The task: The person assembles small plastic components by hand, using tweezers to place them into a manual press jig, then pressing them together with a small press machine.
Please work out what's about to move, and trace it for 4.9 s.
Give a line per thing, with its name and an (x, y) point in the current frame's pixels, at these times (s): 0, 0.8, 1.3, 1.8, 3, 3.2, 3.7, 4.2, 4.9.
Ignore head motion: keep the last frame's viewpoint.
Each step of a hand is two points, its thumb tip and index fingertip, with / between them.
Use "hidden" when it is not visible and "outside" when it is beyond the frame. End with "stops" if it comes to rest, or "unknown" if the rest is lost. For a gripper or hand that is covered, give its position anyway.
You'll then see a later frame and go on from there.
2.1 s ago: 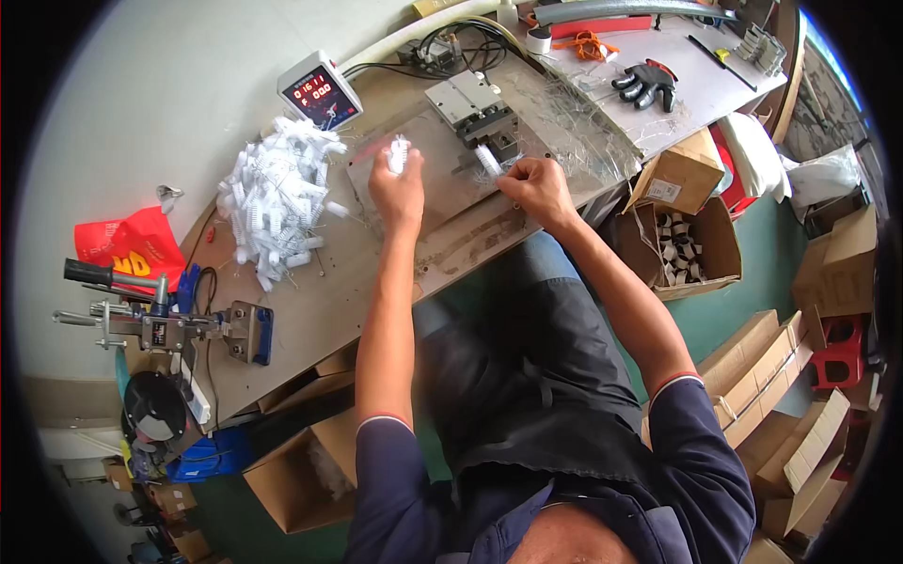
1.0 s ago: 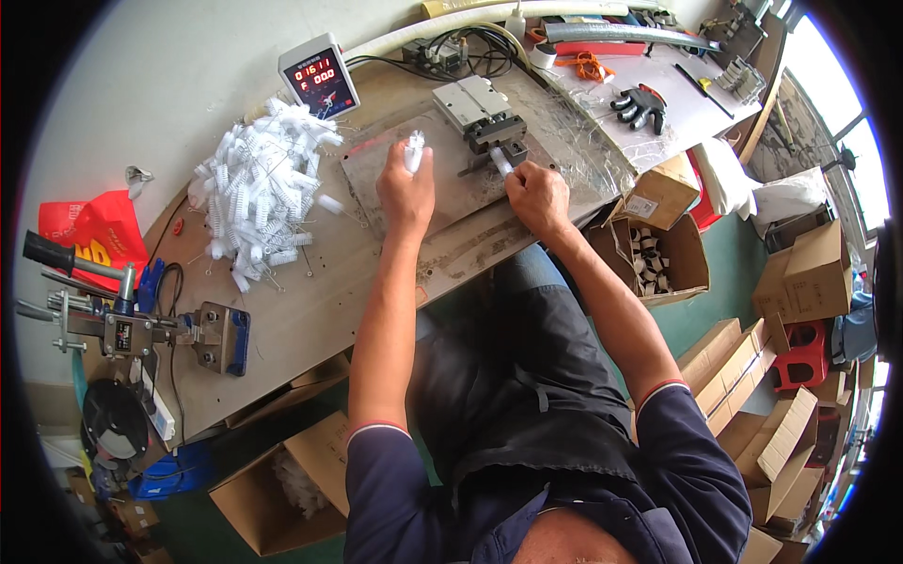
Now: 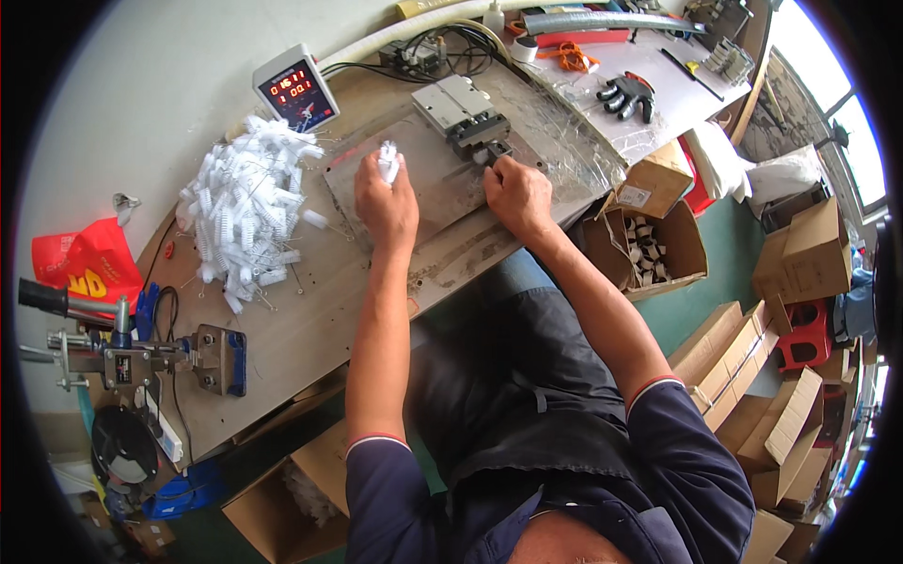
white bristle brush on wire stem: (487, 161) (464, 176) (467, 170) (474, 182) (409, 231) (316, 303) hidden hidden hidden
bunch of white bristle brushes: (388, 162) (448, 184) (428, 213) (446, 222) (386, 248) (299, 327) (201, 375) (199, 361) (199, 366)
hand press lever with black grip: (44, 296) (44, 296) (44, 296) (44, 296) (44, 296) (44, 296) hidden hidden (168, 324)
left hand: (399, 158)/(387, 156) (444, 190)/(443, 173) (421, 211)/(429, 193) (436, 214)/(448, 198) (399, 243)/(392, 240) (313, 317)/(313, 315) (209, 372)/(210, 368) stops
right hand: (490, 172)/(499, 180) (484, 169)/(495, 180) (501, 164)/(497, 154) (485, 181)/(477, 174) (424, 215)/(416, 212) (382, 220)/(377, 218) (154, 271)/(154, 256) unknown

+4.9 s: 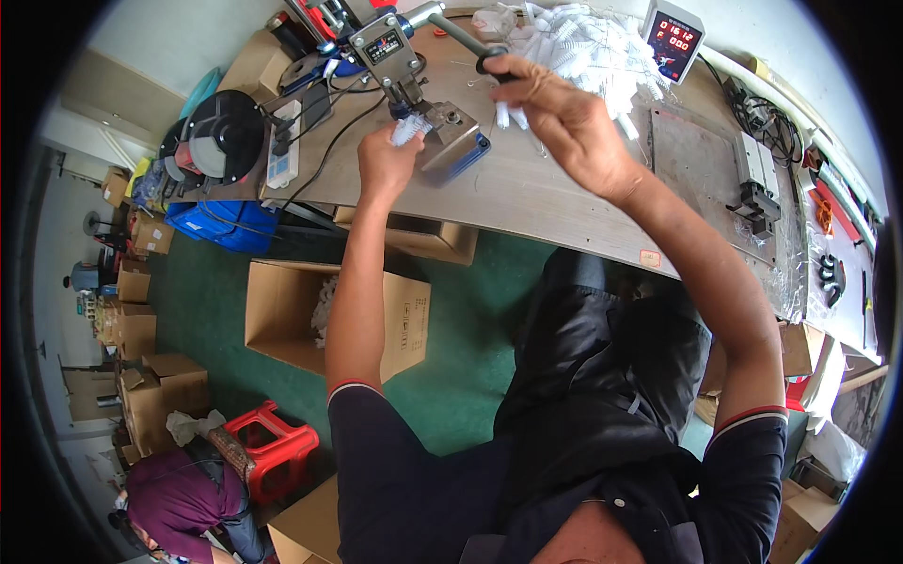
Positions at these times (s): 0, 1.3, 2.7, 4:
hand press lever with black grip: (497, 65) (508, 83) hidden outside
left hand: (420, 135)/(417, 134) (428, 127)/(422, 123) (407, 359)/(393, 349) (555, 177)/(558, 178)
right hand: (536, 107)/(508, 101) (532, 120)/(511, 113) outside (647, 192)/(643, 193)

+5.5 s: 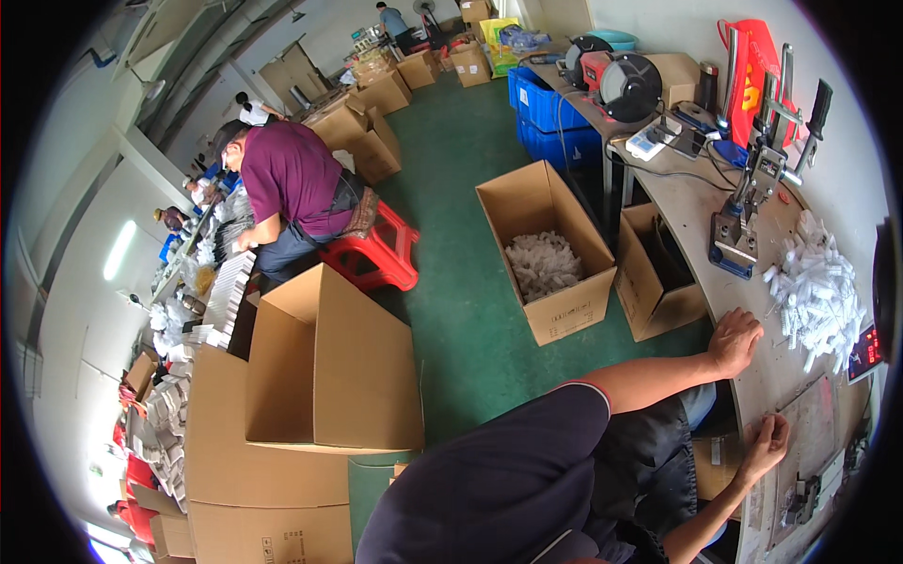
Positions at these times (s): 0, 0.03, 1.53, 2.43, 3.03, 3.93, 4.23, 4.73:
white bristle brush on wire stem: hidden hidden hidden (801, 426) (790, 424) (783, 505) stops
left hand: (752, 338)/(755, 336) (752, 338)/(755, 336) (803, 395)/(803, 389) (812, 405)/(810, 408) (800, 410)/(803, 406) (814, 429)/(815, 428) (813, 427)/(815, 428) unknown
right hand: (772, 417)/(768, 417) (772, 417)/(769, 417) (780, 463)/(776, 462) (779, 462)/(773, 461) (776, 451)/(771, 451) (770, 515)/(765, 517) (775, 514)/(769, 518) (778, 514)/(773, 518)

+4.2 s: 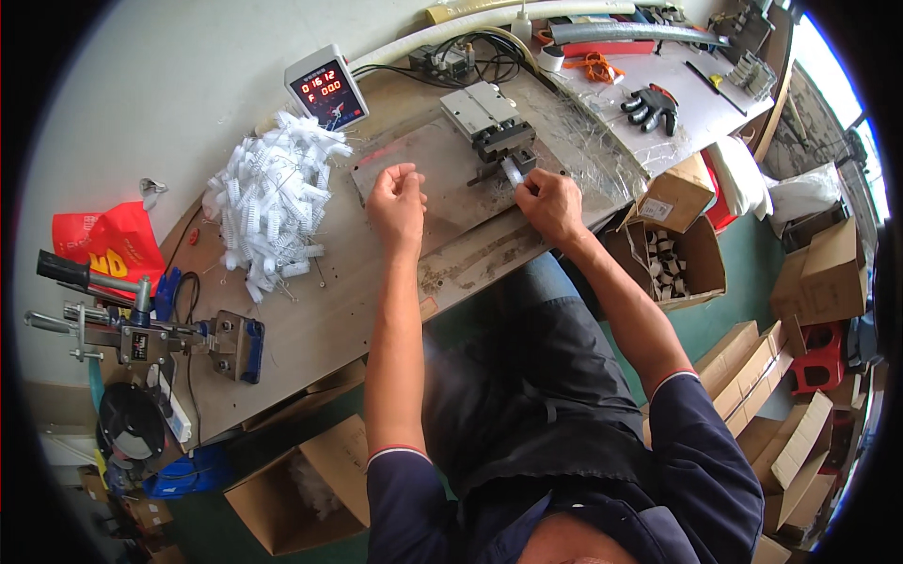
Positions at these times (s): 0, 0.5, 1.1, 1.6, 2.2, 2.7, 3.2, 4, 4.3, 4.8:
white bristle brush on wire stem: (512, 171) (513, 167) (508, 163) (513, 165) (488, 173) (495, 178) (500, 195) (323, 265) (325, 256) (327, 238)
right hand: (523, 188)/(528, 193) (523, 182)/(528, 186) (518, 182)/(525, 186) (516, 178)/(523, 183) (521, 172)/(523, 172) (509, 179)/(508, 176) (514, 172)/(512, 181) (514, 168)/(512, 179) (511, 172)/(510, 182) (504, 181)/(503, 180)

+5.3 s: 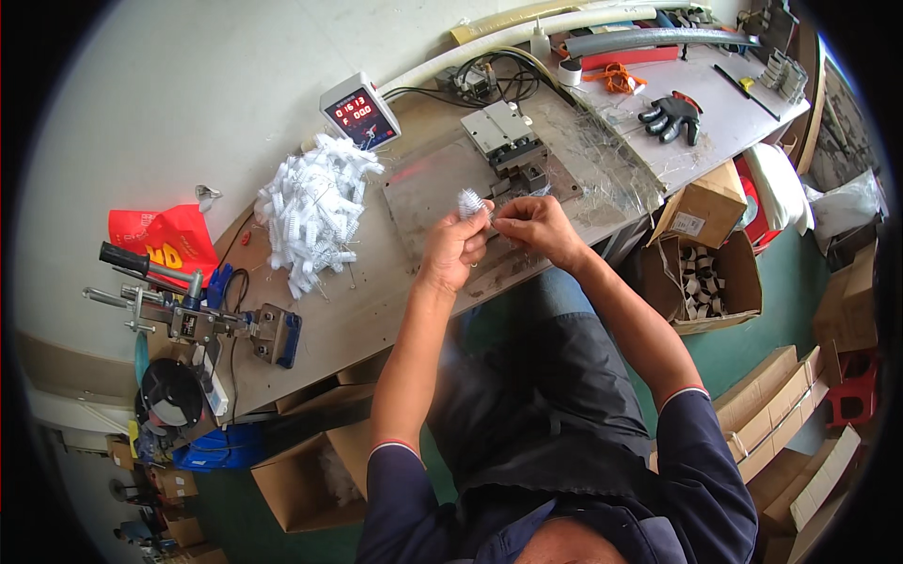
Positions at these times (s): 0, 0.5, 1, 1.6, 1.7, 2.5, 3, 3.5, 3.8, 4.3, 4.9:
white bristle brush on wire stem: (467, 206) (429, 183) (436, 182) (438, 182) (437, 181) (473, 189) (490, 204) (482, 214) (507, 218) (474, 214) hidden
white bristle brush on wire stem: (476, 204) (520, 189) (526, 183) (529, 181) (528, 181) (525, 181) (510, 184) (507, 197) (508, 203) (473, 200) hidden
left hand: (481, 210)/(487, 206) (447, 180)/(449, 178) (449, 177)/(454, 180) (449, 175)/(455, 180) (449, 175)/(454, 181) (480, 190)/(472, 188) (481, 208)/(482, 197) (474, 212)/(479, 202) (492, 217)/(497, 202) (461, 225)/(456, 209) (349, 267)/(350, 250)
right hand: (498, 223)/(501, 230) (535, 212)/(540, 214) (536, 204)/(544, 203) (538, 197)/(548, 201) (538, 197)/(548, 202) (523, 194)/(537, 202) (527, 190)/(536, 196) (523, 193)/(520, 185) (516, 201)/(513, 194) stops

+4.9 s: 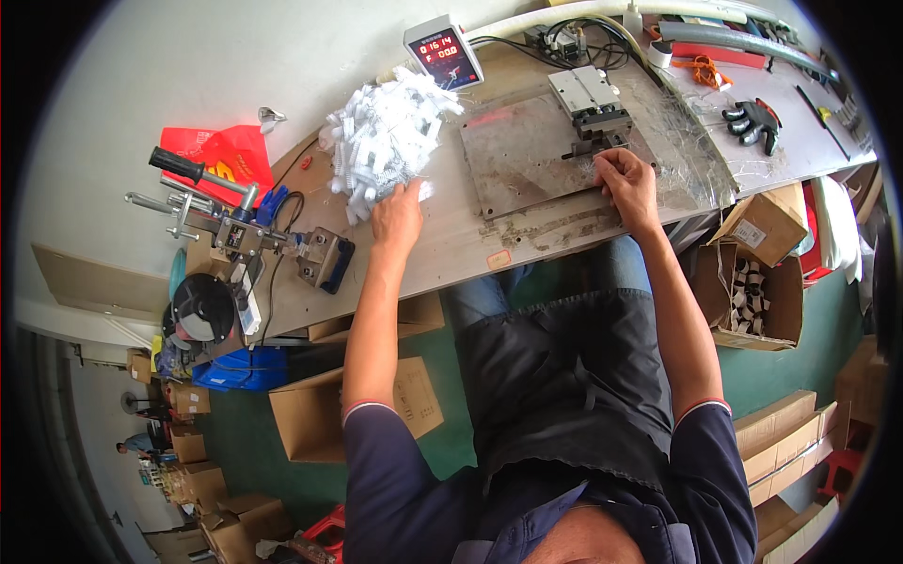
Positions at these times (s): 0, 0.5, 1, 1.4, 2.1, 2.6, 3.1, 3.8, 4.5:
white bristle brush on wire stem: hidden hidden hidden hidden (582, 164) (608, 156) (609, 151) (603, 145) (590, 149)
bunch of white bristle brushes: (423, 190) (429, 203) (431, 196) (438, 155) (544, 142) (503, 131) (512, 129) (526, 134) (578, 157)
left hand: (413, 201)/(417, 185) (413, 205)/(421, 195) (412, 200)/(427, 188) (448, 160)/(452, 138) (566, 153)/(570, 144) (517, 133)/(519, 125) (524, 133)/(528, 128) (532, 137)/(534, 131) (567, 157)/(571, 147)
right hand: (598, 160)/(595, 164) (598, 160)/(595, 163) (598, 159)/(594, 161) (596, 161)/(593, 163) (595, 182)/(597, 193) (616, 175)/(622, 180) (616, 166)/(622, 171) (611, 160)/(619, 166) (608, 158)/(615, 163)

